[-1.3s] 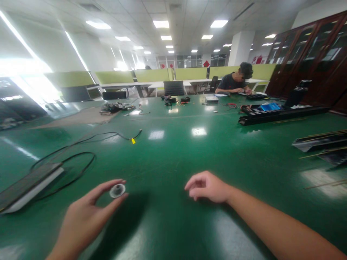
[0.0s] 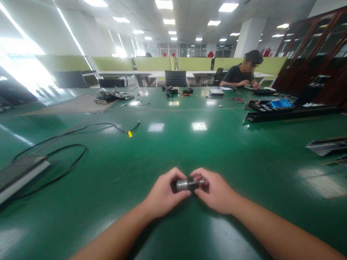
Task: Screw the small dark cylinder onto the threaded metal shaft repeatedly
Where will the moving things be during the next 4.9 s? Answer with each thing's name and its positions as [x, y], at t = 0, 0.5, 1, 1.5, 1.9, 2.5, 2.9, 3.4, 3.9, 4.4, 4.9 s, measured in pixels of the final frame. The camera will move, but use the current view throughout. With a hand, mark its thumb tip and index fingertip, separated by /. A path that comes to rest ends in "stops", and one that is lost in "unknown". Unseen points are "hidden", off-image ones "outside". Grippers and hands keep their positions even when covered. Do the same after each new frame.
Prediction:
right hand: [198, 191]/[191, 179] [196, 192]/[191, 184] [195, 193]/[191, 186] [195, 192]/[192, 189] [195, 190]/[193, 189] stops

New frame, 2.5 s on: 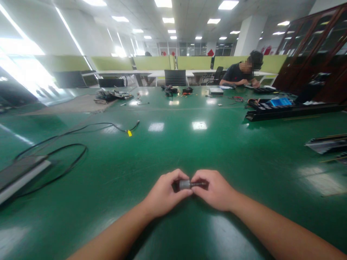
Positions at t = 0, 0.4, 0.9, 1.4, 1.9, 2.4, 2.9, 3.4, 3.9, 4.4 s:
left hand: [192, 190]/[189, 184] [192, 190]/[189, 184] [191, 191]/[189, 184] [191, 190]/[188, 183] [190, 190]/[188, 183] [190, 189]/[187, 182] [190, 188]/[187, 181] [189, 187]/[187, 180] stops

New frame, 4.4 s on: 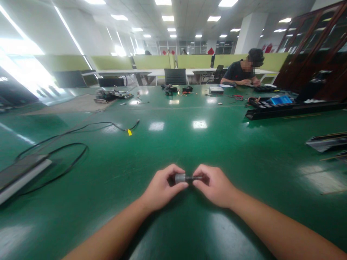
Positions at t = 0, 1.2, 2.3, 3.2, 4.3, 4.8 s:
metal shaft with silver and dark cylinder: [185, 178] [184, 177] [183, 175] [182, 174] [92, 177] [57, 207]
left hand: [187, 184]/[184, 176] [186, 183]/[183, 175] [185, 180]/[182, 174] [184, 179]/[181, 174] [107, 177]/[90, 174] unknown
right hand: [196, 183]/[195, 182] [196, 182]/[196, 181] [197, 179]/[198, 180] [198, 178]/[199, 179] [193, 184]/[193, 182] [189, 190]/[189, 187]

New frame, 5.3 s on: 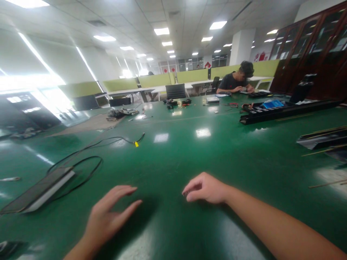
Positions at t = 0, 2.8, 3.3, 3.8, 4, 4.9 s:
metal shaft with silver and dark cylinder: [8, 248] [8, 248] [8, 248] [109, 192] [163, 184] [182, 178]
right hand: [186, 202]/[182, 195] [185, 212]/[180, 203] [185, 212]/[180, 202] [184, 200]/[182, 198] [191, 178]/[185, 176] [195, 188]/[187, 175]

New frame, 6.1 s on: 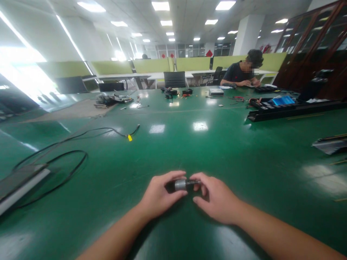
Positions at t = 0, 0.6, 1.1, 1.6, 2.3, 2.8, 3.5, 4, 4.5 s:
metal shaft with silver and dark cylinder: [185, 184] [186, 192] stops
left hand: [185, 193]/[186, 175] [188, 200]/[190, 181] [189, 200]/[190, 181] [189, 200]/[191, 186] [189, 201]/[191, 191] stops
right hand: [198, 200]/[191, 184] [198, 200]/[193, 193] [196, 199]/[192, 196] [196, 199]/[194, 197] stops

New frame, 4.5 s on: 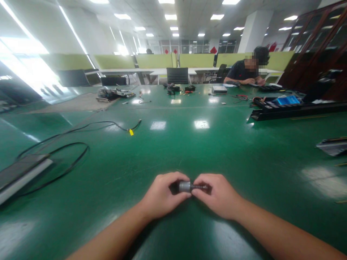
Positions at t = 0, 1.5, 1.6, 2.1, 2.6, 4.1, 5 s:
left hand: [189, 193]/[190, 185] [189, 194]/[189, 184] [189, 194]/[189, 184] [189, 194]/[189, 184] [190, 192]/[189, 184] [187, 191]/[186, 182] [184, 191]/[184, 181]

